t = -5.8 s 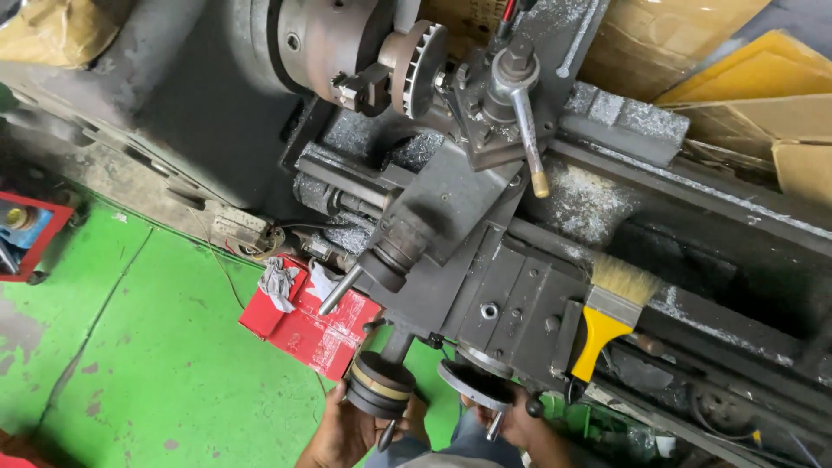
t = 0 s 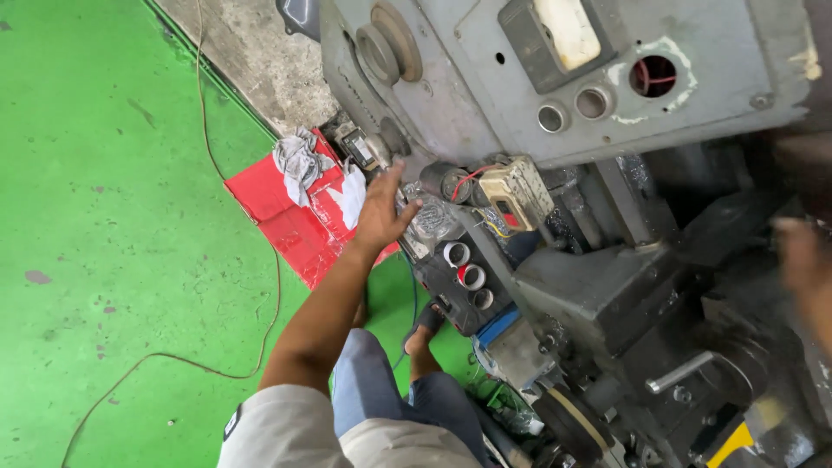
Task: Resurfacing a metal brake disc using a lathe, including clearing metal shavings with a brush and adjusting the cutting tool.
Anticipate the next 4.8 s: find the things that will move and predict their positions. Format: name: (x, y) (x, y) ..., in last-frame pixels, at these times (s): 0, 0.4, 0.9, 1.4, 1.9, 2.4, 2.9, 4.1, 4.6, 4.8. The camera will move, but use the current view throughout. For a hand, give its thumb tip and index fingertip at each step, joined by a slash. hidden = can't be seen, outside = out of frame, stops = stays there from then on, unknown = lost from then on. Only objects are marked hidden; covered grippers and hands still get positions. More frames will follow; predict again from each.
yellow-handled paintbrush: (744, 436) (744, 436) (744, 436) (744, 436) (744, 436) (744, 436) (744, 436) (762, 426) outside outside
left hand: (425, 206)/(406, 165) (453, 218)/(448, 167) (450, 221)/(440, 171) (453, 226)/(442, 178) (453, 227)/(444, 183) (455, 226)/(447, 180) (428, 237)/(412, 187) (362, 349)/(345, 358) unknown
right hand: (711, 257)/(746, 240) (509, 222)/(557, 202) (504, 211)/(548, 194) (488, 197)/(509, 189) (478, 183)/(469, 186) (466, 181)/(469, 185) (503, 266)/(494, 251) (740, 449)/(715, 453) outside outside

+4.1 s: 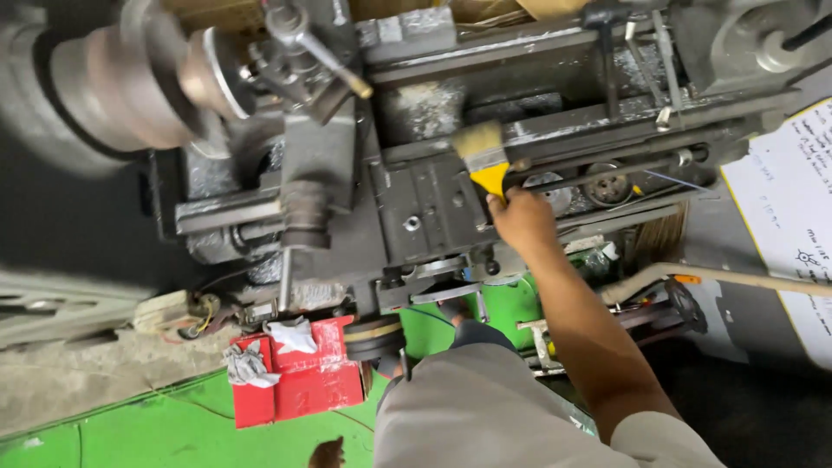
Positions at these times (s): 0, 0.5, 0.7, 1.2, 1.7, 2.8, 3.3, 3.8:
yellow-handled paintbrush: (485, 162) (611, 80) (690, 113) (583, 217) (574, 203) stops
gray rectangular metal bar: (473, 200) (473, 200) (473, 200) (473, 200) (473, 200) (551, 222) (770, 456) hidden
right hand: (489, 196)/(504, 209) (617, 115)/(622, 127) (668, 141)/(667, 150) (588, 232)/(597, 242) (535, 216)/(543, 217) (566, 228)/(560, 198) (768, 461)/(807, 455) outside

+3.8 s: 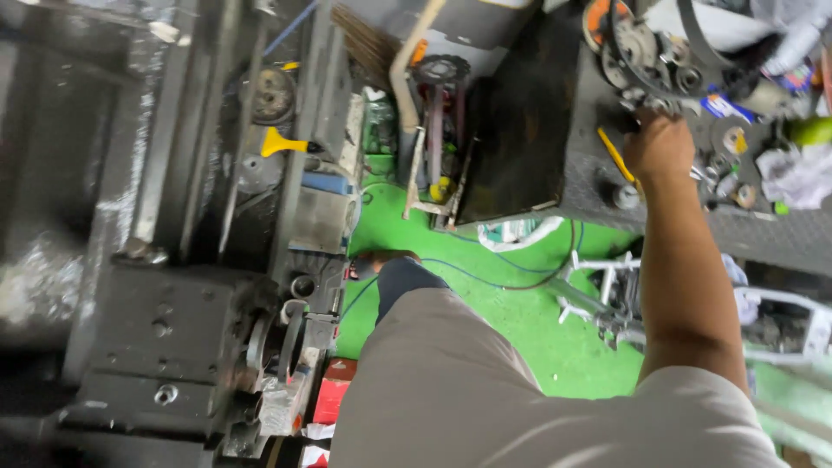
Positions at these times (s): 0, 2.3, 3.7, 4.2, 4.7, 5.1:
silver carriage handwheel with crank: (290, 341) (295, 325) (303, 330) (301, 330) (307, 323) (308, 322)
right hand: (636, 133)/(638, 122) (299, 296)/(308, 296) (290, 318)/(297, 309) (285, 322)/(294, 318) (295, 308)/(302, 303) (290, 307)/(303, 301)

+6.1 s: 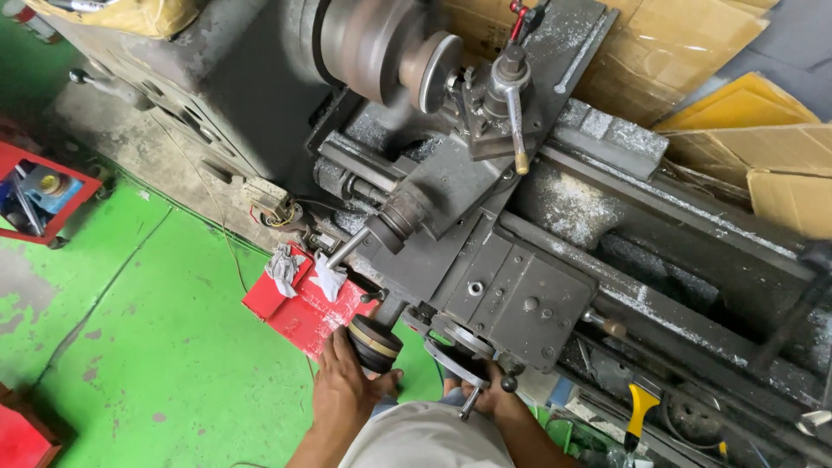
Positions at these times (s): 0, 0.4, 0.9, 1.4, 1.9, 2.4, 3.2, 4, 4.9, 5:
left hand: (399, 377)/(341, 329) (399, 371)/(341, 329) (374, 351)/(355, 327) (393, 364)/(332, 320) (393, 358)/(361, 327) (392, 364)/(356, 329) (387, 358)/(378, 333) (360, 338)/(371, 329) (386, 363)/(365, 335) (391, 371)/(362, 330)
right hand: (478, 354)/(480, 373) (481, 357)/(482, 373) (481, 360)/(470, 362) (505, 384)/(501, 396) (505, 399)/(504, 405) (507, 407)/(510, 410) (475, 415)/(486, 438) (375, 359)/(375, 324) (383, 348)/(377, 321) (378, 346)/(380, 321)

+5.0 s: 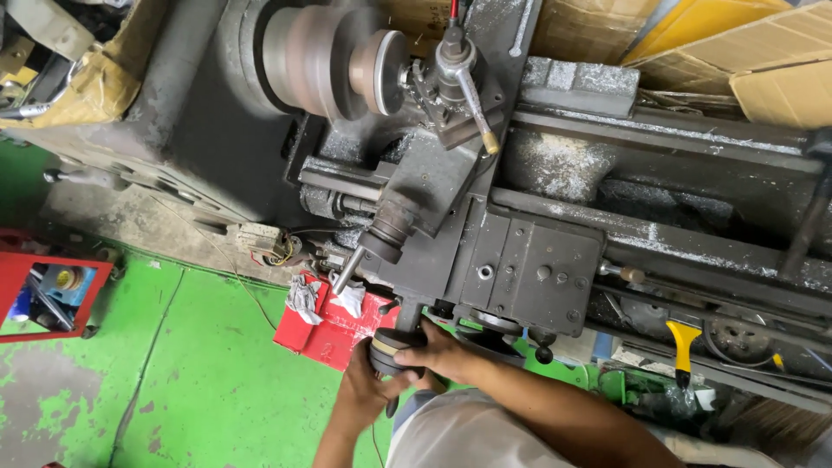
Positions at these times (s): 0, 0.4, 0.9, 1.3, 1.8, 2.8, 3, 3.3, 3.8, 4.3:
left hand: (418, 376)/(381, 343) (418, 377)/(384, 350) (432, 381)/(363, 340) (418, 374)/(382, 345) (426, 375)/(372, 339) (419, 374)/(382, 340) (415, 375)/(382, 342) (409, 376)/(380, 345) (407, 374)/(387, 342) (406, 370)/(397, 349)
right hand: (398, 356)/(396, 329) (397, 357)/(396, 329) (397, 358)/(400, 329) (413, 362)/(394, 328) (396, 359)/(402, 324) (409, 358)/(407, 322) (405, 359)/(412, 322) (403, 355)/(427, 319) (403, 357)/(398, 329) (404, 358)/(397, 333)

